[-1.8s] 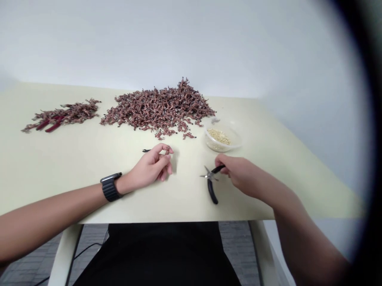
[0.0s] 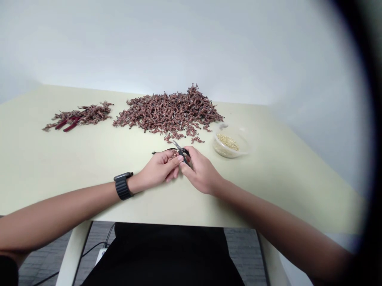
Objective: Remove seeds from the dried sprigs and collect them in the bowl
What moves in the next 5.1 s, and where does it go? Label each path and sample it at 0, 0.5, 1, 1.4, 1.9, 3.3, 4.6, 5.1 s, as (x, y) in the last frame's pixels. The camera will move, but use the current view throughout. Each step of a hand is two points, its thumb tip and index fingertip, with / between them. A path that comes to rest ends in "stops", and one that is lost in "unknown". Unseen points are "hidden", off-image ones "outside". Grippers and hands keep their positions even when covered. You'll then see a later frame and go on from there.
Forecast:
black-handled pliers: (183, 153) (193, 147) (193, 154) stops
small reddish-brown sprig: (173, 156) (170, 152) (174, 147) (173, 146) stops
left hand: (183, 157)/(178, 170) (176, 153)/(180, 156) (176, 151)/(176, 153) (176, 150)/(176, 151) (176, 149)/(176, 151) (173, 149)/(173, 143) (171, 155)/(175, 146) (174, 148)/(174, 143)
right hand: (181, 163)/(182, 154) (190, 159)/(193, 147) (197, 165)/(191, 149) (198, 164)/(190, 150) (199, 163)/(190, 150) (193, 165)/(190, 152) (197, 158)/(188, 159) (196, 161)/(188, 146)

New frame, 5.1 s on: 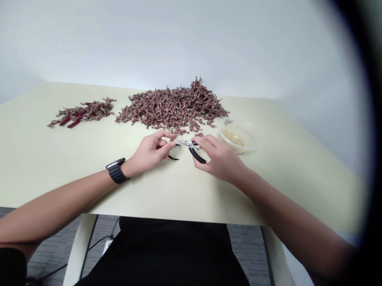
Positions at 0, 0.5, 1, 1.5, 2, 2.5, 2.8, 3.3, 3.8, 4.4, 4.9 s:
right hand: (199, 156)/(191, 142) (199, 157)/(189, 144) (198, 154)/(189, 153) (197, 160)/(192, 142) stops

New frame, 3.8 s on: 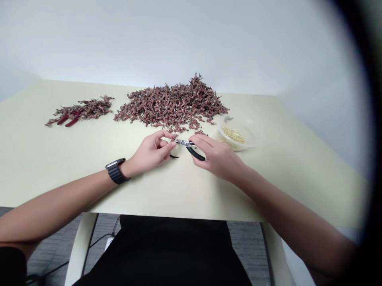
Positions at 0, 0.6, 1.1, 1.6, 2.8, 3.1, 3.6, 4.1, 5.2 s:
right hand: (198, 154)/(188, 142) (198, 155)/(189, 141) (199, 155)/(190, 142) (198, 157)/(190, 142) (192, 159)/(188, 141) (194, 156)/(190, 141) stops

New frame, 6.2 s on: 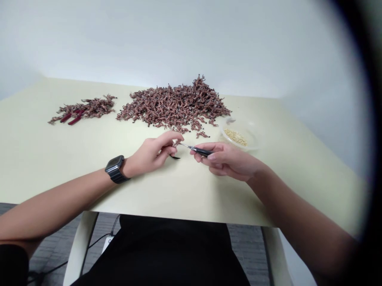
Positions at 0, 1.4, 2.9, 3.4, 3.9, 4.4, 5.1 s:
small reddish-brown sprig: (177, 142) (176, 141) (176, 141) (174, 137) (174, 140) (174, 140) (141, 118)
left hand: (171, 150)/(181, 140) (180, 148)/(181, 138) (177, 149)/(183, 137) (172, 145)/(179, 133) (177, 147)/(180, 137) (178, 148)/(180, 138) (148, 115)/(145, 114)
right hand: (204, 160)/(192, 155) (197, 158)/(191, 143) (197, 160)/(191, 146) (198, 153)/(192, 152) (195, 157)/(194, 140) stops

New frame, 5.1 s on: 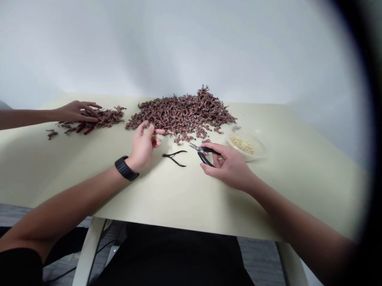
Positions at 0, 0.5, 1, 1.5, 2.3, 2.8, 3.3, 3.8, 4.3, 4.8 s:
small reddish-brown sprig: (149, 127) (163, 129) (179, 146) (182, 149) (182, 149) (182, 149) (180, 146) (182, 149) (182, 150) (179, 146)
left hand: (155, 124)/(153, 123) (168, 131)/(167, 125) (182, 151)/(185, 141) (185, 154)/(188, 144) (185, 154)/(189, 145) (180, 156)/(188, 144) (184, 153)/(187, 140) (186, 155)/(188, 143) (178, 157)/(188, 147) (184, 153)/(186, 140)
right hand: (203, 166)/(201, 149) (203, 164)/(201, 148) (204, 165)/(200, 150) (203, 166)/(196, 151) (202, 166)/(196, 153) (203, 163)/(196, 160) (202, 166)/(198, 150) (202, 165)/(196, 151) (204, 166)/(197, 160) (200, 167)/(196, 151)

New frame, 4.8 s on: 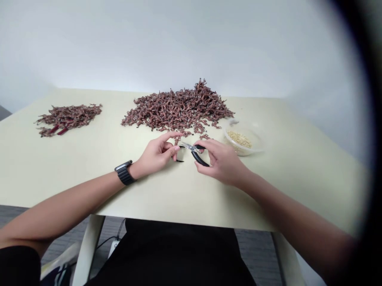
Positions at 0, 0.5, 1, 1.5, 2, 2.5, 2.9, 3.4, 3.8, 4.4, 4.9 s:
black-handled pliers: (196, 152) (196, 151) (201, 153) (201, 150) (197, 152) (197, 154) (205, 164) (203, 153) (198, 152) (197, 153) (202, 155)
small reddish-brown sprig: (177, 141) (178, 145) (179, 148) (177, 142) (178, 145) (179, 148) (183, 165) (179, 144) (179, 145) (181, 148) (181, 151)
left hand: (181, 149)/(183, 135) (182, 152)/(184, 138) (173, 153)/(187, 145) (182, 149)/(184, 136) (184, 151)/(185, 139) (182, 155)/(187, 143) (177, 165)/(191, 164) (180, 147)/(187, 140) (183, 150)/(185, 141) (183, 153)/(186, 145) (175, 155)/(186, 147)
right hand: (198, 163)/(194, 147) (200, 159)/(192, 146) (201, 164)/(194, 152) (202, 160)/(195, 150) (201, 161)/(194, 147) (201, 163)/(193, 150) (208, 173)/(197, 167) (203, 162)/(196, 154) (201, 160)/(194, 147) (200, 163)/(194, 152) (208, 154)/(195, 162)

